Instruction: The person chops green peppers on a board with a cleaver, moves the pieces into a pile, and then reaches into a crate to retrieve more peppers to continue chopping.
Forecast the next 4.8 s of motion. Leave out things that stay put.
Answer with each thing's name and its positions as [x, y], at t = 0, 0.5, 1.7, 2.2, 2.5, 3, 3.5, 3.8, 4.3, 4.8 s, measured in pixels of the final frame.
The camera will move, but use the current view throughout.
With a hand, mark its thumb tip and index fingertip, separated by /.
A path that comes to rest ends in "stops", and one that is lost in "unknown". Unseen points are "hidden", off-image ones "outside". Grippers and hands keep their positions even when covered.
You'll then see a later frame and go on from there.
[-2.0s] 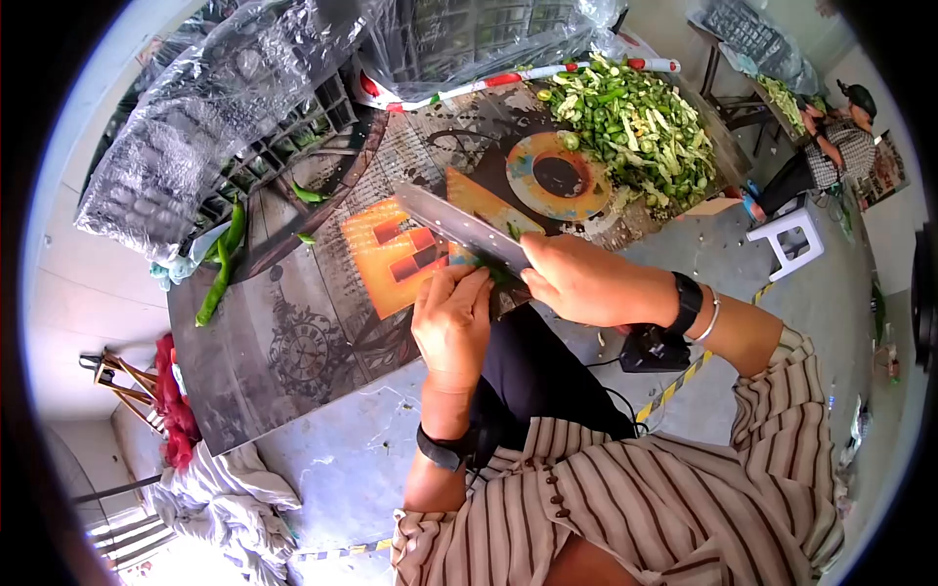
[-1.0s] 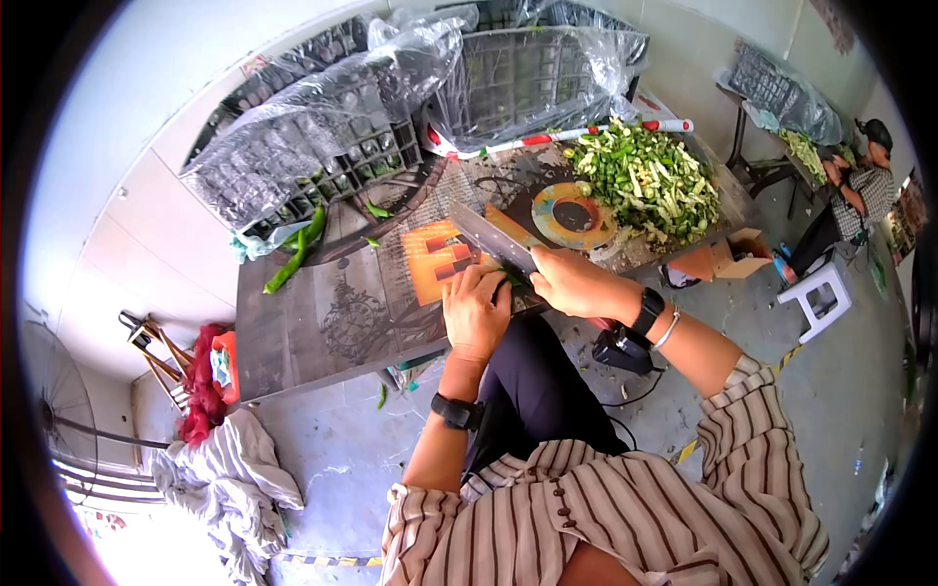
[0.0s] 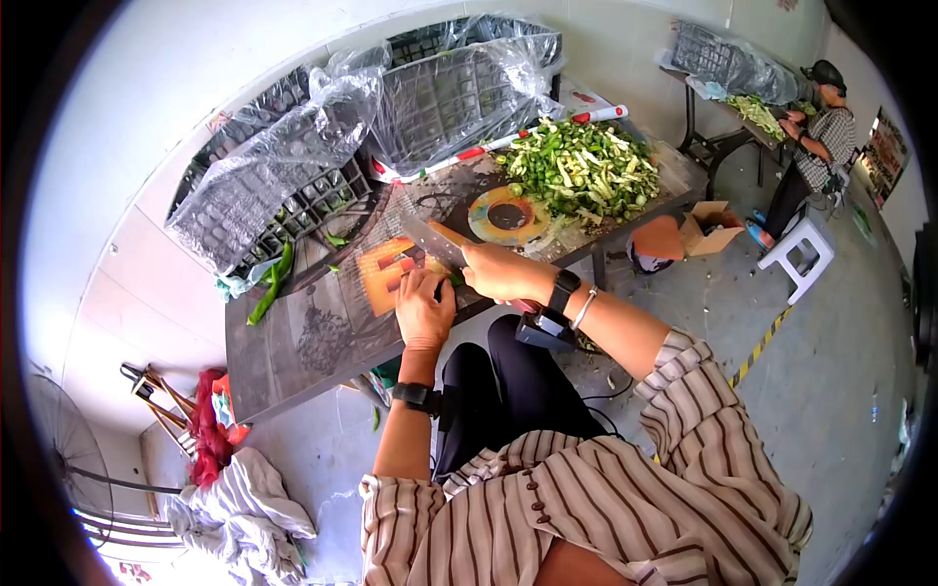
steel cleaver with dark handle: [435, 243] [437, 241] [434, 249] [481, 171] [509, 139] [531, 113] [528, 125] [467, 197] [430, 241] [430, 260]
partly sliced green pepper: [453, 278] [449, 279] [426, 251] [422, 255] [422, 255] [422, 255] [422, 255] [443, 261] stops
left hand: [445, 277]/[444, 275] [441, 283]/[439, 279] [429, 279]/[429, 269] [417, 275]/[424, 263] [346, 267]/[335, 249] [362, 227]/[355, 207] [397, 241]/[400, 222] [433, 267]/[439, 253] [433, 270]/[436, 264] [436, 275]/[440, 267]
right hand: [465, 269]/[481, 278] [470, 265]/[485, 264] [468, 260]/[481, 252] [505, 184]/[507, 191] [527, 154]/[530, 164] [549, 129]/[550, 140] [543, 143]/[548, 155] [492, 219]/[505, 225] [462, 260]/[467, 258] [472, 274]/[474, 272]

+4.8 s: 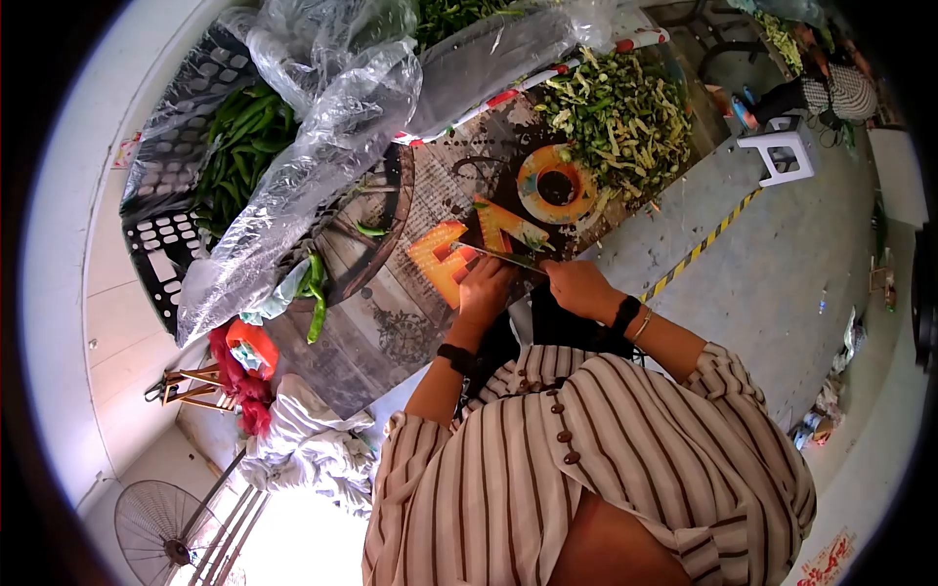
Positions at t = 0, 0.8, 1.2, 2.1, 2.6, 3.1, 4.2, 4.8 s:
steel cleaver with dark handle: [503, 256] [502, 256] [497, 253] [493, 256] [498, 256] [466, 241] [483, 262] [480, 260]
right hand: [552, 276]/[549, 268] [549, 270]/[550, 269] [533, 273]/[533, 268] [534, 277]/[534, 272] [536, 273]/[538, 269] [502, 257]/[505, 252] [532, 282]/[534, 279] [529, 280]/[531, 276]

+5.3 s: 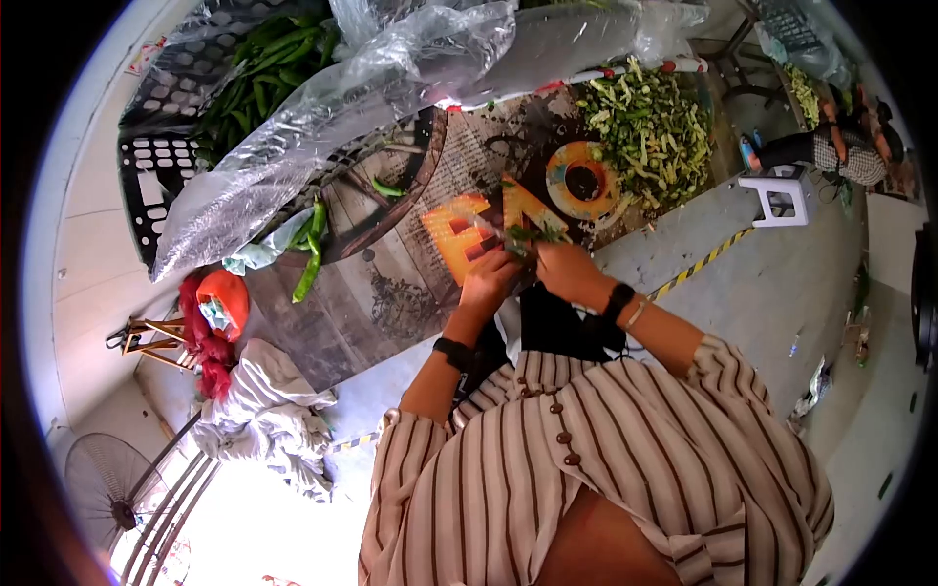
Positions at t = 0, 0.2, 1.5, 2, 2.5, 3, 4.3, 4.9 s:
steel cleaver with dark handle: [498, 234] [496, 245] [493, 252] [542, 201] [593, 240] [557, 233] [689, 138] [684, 170]
partly sliced green pepper: [520, 242] [519, 238] [516, 241] [516, 239] [524, 239] [545, 230] hidden hidden
long curved green pepper: [309, 274] [309, 274] [309, 274] [309, 274] [309, 274] [309, 274] [309, 274] [356, 253]
left hand: [517, 269]/[522, 260] [516, 269]/[520, 258] [510, 274]/[513, 266] [507, 261]/[508, 252] [513, 253]/[515, 220] [537, 238]/[543, 210] [336, 279]/[307, 257] [355, 260]/[345, 246]
right hand: [539, 255]/[542, 255] [544, 271]/[546, 268] [535, 281]/[536, 277] [569, 252]/[573, 258] [596, 281]/[601, 288] [569, 278]/[581, 289] [681, 191]/[686, 207] [670, 217]/[674, 231]

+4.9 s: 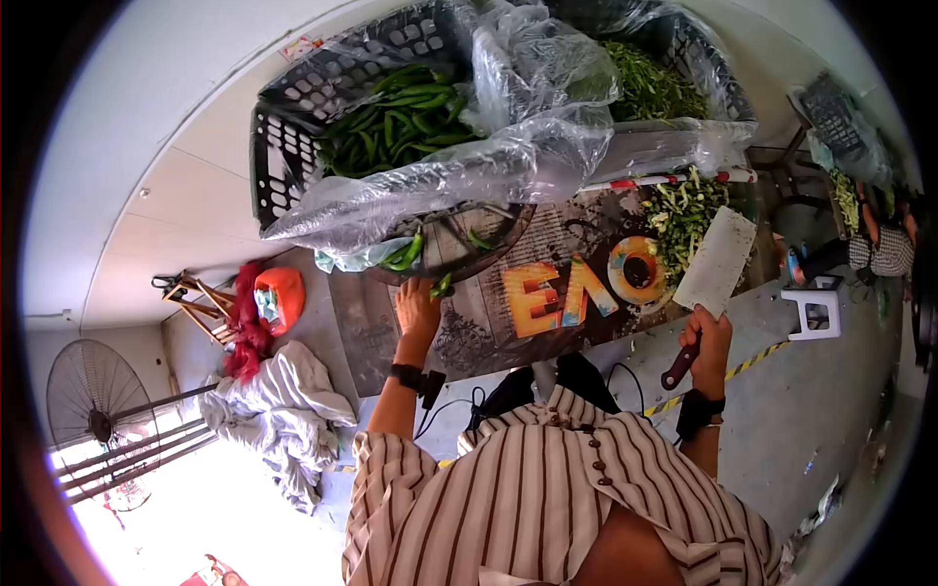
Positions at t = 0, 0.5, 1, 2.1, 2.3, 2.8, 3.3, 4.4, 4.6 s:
steel cleaver with dark handle: [715, 264] [709, 264] [706, 274] [678, 287] [635, 285] [576, 288] [574, 286] [662, 255] [662, 263]
plump green pepper: [415, 248] [415, 249] [428, 256] [574, 288] [574, 289] [575, 288] hidden [572, 302] [583, 291]
left hand: [436, 292]/[431, 277] [417, 254]/[408, 239] [431, 262]/[426, 247] [565, 298]/[572, 277] [562, 299]/[568, 282] [571, 301]/[582, 292] [568, 301]/[582, 290] [570, 311]/[572, 290] [581, 302]/[578, 282]
right hand: [699, 301]/[702, 313] [694, 302]/[695, 313] [691, 310]/[690, 321] [666, 324]/[662, 336] [640, 327]/[639, 332] [607, 322]/[611, 320] [612, 315]/[613, 316] [657, 290]/[658, 302] [654, 297]/[652, 307]

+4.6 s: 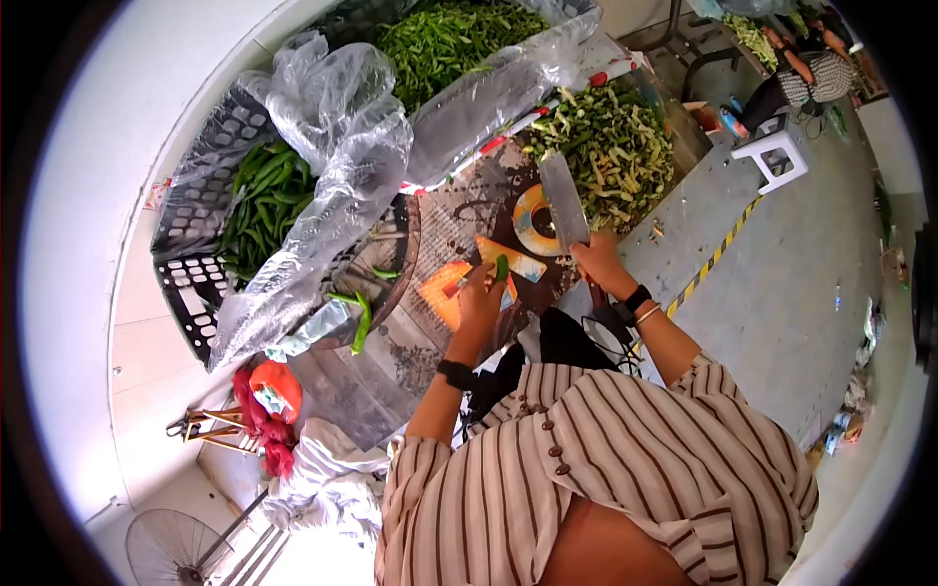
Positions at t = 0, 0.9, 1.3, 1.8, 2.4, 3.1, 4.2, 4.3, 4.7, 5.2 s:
steel cleaver with dark handle: [564, 204] [530, 245] [531, 244] [520, 254] [522, 254] [525, 252] [532, 265] stops
right hand: [572, 242]/[576, 252] [547, 276]/[555, 287] [547, 275]/[552, 286] [543, 287]/[556, 294] [546, 285]/[555, 296] [546, 284]/[558, 297] [549, 297]/[554, 301] stops

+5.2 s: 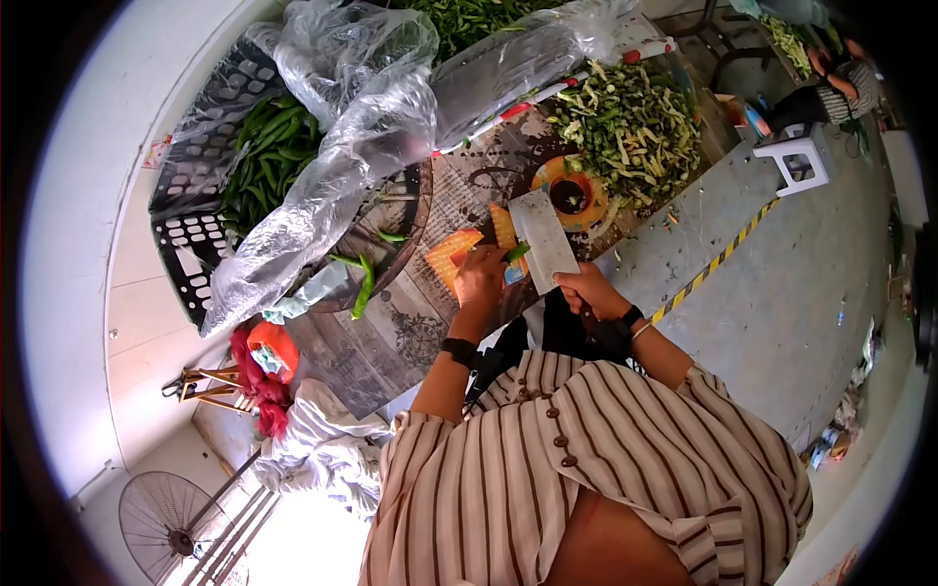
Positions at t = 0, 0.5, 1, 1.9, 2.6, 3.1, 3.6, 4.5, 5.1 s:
steel cleaver with dark handle: [544, 240] [545, 241] [544, 242] [540, 238] [540, 238] [535, 240] [533, 240] [526, 248] [510, 256]
left hand: [504, 261]/[504, 247] [505, 262]/[505, 247] [505, 260]/[504, 248] [504, 260]/[503, 246] [503, 260]/[504, 248] [506, 260]/[504, 249] [481, 264]/[476, 241] [484, 266]/[481, 253] [482, 265]/[479, 252]
right hand: [557, 273]/[560, 278] [557, 273]/[565, 278] [557, 274]/[563, 279] [553, 269]/[562, 275] [554, 269]/[566, 278] [549, 274]/[558, 280] [547, 273]/[557, 280] [545, 279]/[558, 286] [527, 288]/[542, 298]

